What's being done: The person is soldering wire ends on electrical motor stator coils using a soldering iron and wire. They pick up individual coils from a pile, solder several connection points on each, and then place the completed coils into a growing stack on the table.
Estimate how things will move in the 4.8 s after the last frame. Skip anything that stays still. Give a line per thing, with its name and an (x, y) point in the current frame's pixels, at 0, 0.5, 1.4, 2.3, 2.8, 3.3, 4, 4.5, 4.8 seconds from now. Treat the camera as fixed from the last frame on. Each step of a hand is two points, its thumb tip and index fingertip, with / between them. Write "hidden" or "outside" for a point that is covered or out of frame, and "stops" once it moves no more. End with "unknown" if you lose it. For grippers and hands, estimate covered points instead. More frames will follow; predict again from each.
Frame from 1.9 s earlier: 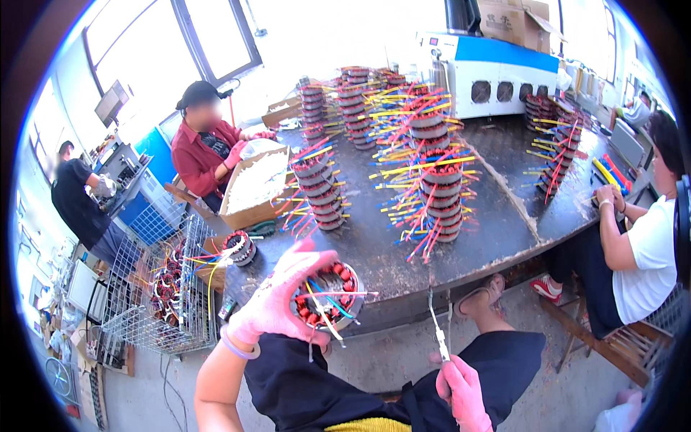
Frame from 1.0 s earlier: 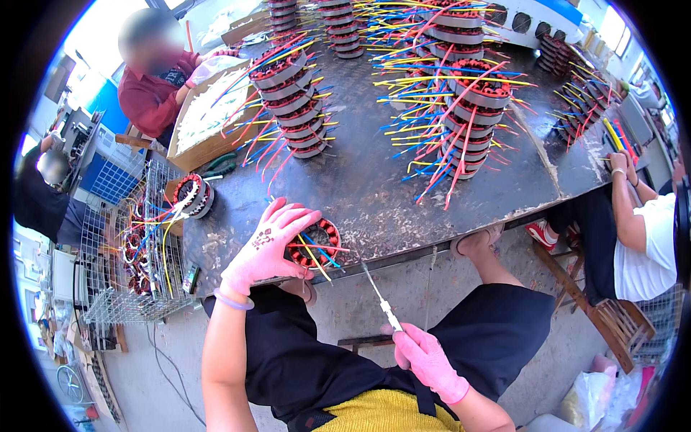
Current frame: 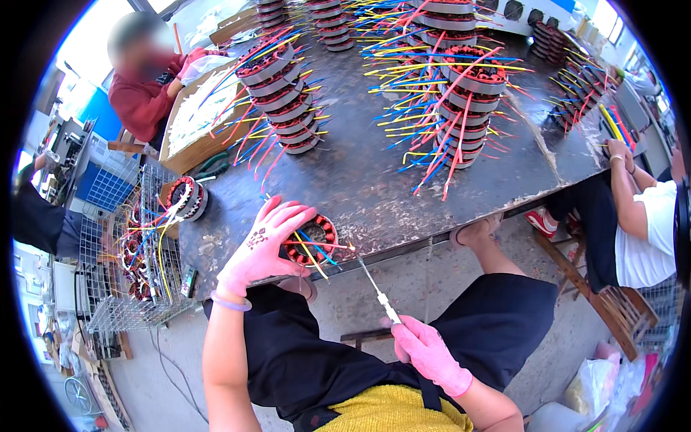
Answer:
white-handled soldering torch: (385, 303) (385, 303) (411, 303) (517, 269) (517, 267) (520, 276) (516, 268) (508, 264) (514, 264)
stator coil with colored leads: (310, 239) (309, 239) (307, 241) (248, 32) (260, 46) (258, 53) (260, 62) (251, 67) (253, 65)
left hand: (303, 277)/(314, 210) (304, 275)/(314, 210) (309, 275)/(310, 218) (261, 52)/(249, 23) (272, 68)/(257, 33) (225, 95)/(198, 75) (310, 137)/(268, 134) (301, 136)/(261, 137) (301, 139)/(263, 133)
right hand: (396, 328)/(383, 325) (395, 328)/(381, 326) (420, 330)/(403, 325) (520, 293)/(509, 322) (519, 293)/(507, 320) (522, 302)/(504, 303) (514, 297)/(494, 281) (508, 293)/(488, 278) (515, 292)/(494, 277)

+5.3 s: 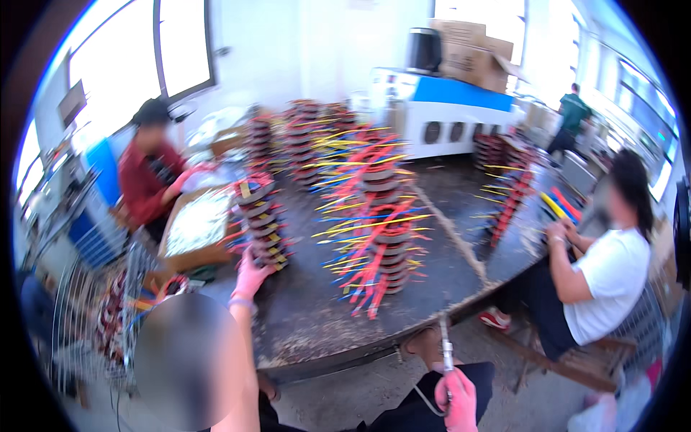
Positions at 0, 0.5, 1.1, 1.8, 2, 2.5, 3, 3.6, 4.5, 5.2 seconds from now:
white-handled soldering torch: (447, 351) (444, 346) (453, 348) (457, 331) (449, 330) (454, 334) (453, 329) (448, 324) (457, 324) (458, 296)
stator coil with colored leads: (254, 189) (245, 189) (243, 188) (249, 180) (246, 180) (246, 179) (246, 179) (246, 178) (241, 176) (237, 162)
stack of stator coils: (263, 229) (258, 232) (257, 230) (261, 225) (258, 226) (257, 225) (257, 222) (255, 221) (251, 218) (244, 199)
left hand: (274, 268)/(255, 242) (266, 270)/(237, 253) (272, 261)/(248, 251) (262, 260)/(251, 238) (256, 263)/(243, 239) (281, 255)/(241, 257) (280, 250)/(244, 250) (268, 254)/(242, 242) (274, 249)/(239, 249) (262, 229)/(234, 225)
right hand: (448, 374)/(434, 371) (448, 364)/(446, 386) (457, 365)/(446, 381) (458, 348)/(454, 368) (453, 348)/(450, 367) (458, 352)/(453, 373) (457, 347)/(454, 369) (451, 341)/(452, 362) (460, 344)/(444, 344) (458, 311)/(454, 330)

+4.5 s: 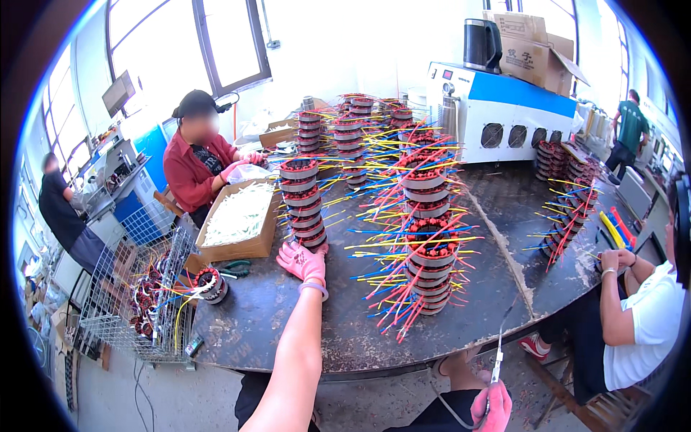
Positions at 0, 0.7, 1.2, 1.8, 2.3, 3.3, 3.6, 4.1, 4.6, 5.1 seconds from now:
white-handled soldering torch: (498, 362) (506, 332) (515, 312) (511, 310) (512, 328) (496, 397) (492, 397) (385, 412) (344, 406) (346, 420)
stator coil with colored leads: (298, 170) (296, 154) (299, 140) (300, 135) (292, 134) (292, 134) (292, 134) (292, 134) (292, 134) hidden
stack of stator coils: (306, 213) (301, 192) (302, 172) (303, 168) stops
stator coil with colored leads: (433, 244) (433, 244) (433, 244) (433, 244) (433, 244) (422, 247) (425, 245) (291, 332) (290, 340) (295, 342)
left hand: (326, 247)/(290, 242) (318, 225)/(288, 217) (315, 206)/(293, 198) (314, 201)/(290, 190) (242, 300)/(275, 295) (440, 266)/(420, 208) (445, 259)/(425, 201) (296, 362)/(291, 310) (292, 361)/(288, 318) (293, 366)/(293, 320)
right hand: (495, 384)/(479, 379) (502, 349)/(492, 369) (513, 327)/(502, 334) (510, 327)/(498, 326) (509, 348)/(496, 342) (491, 420)/(473, 405) (488, 420)/(470, 406) outside/(373, 424) (343, 421)/(337, 425) outside/(343, 431)

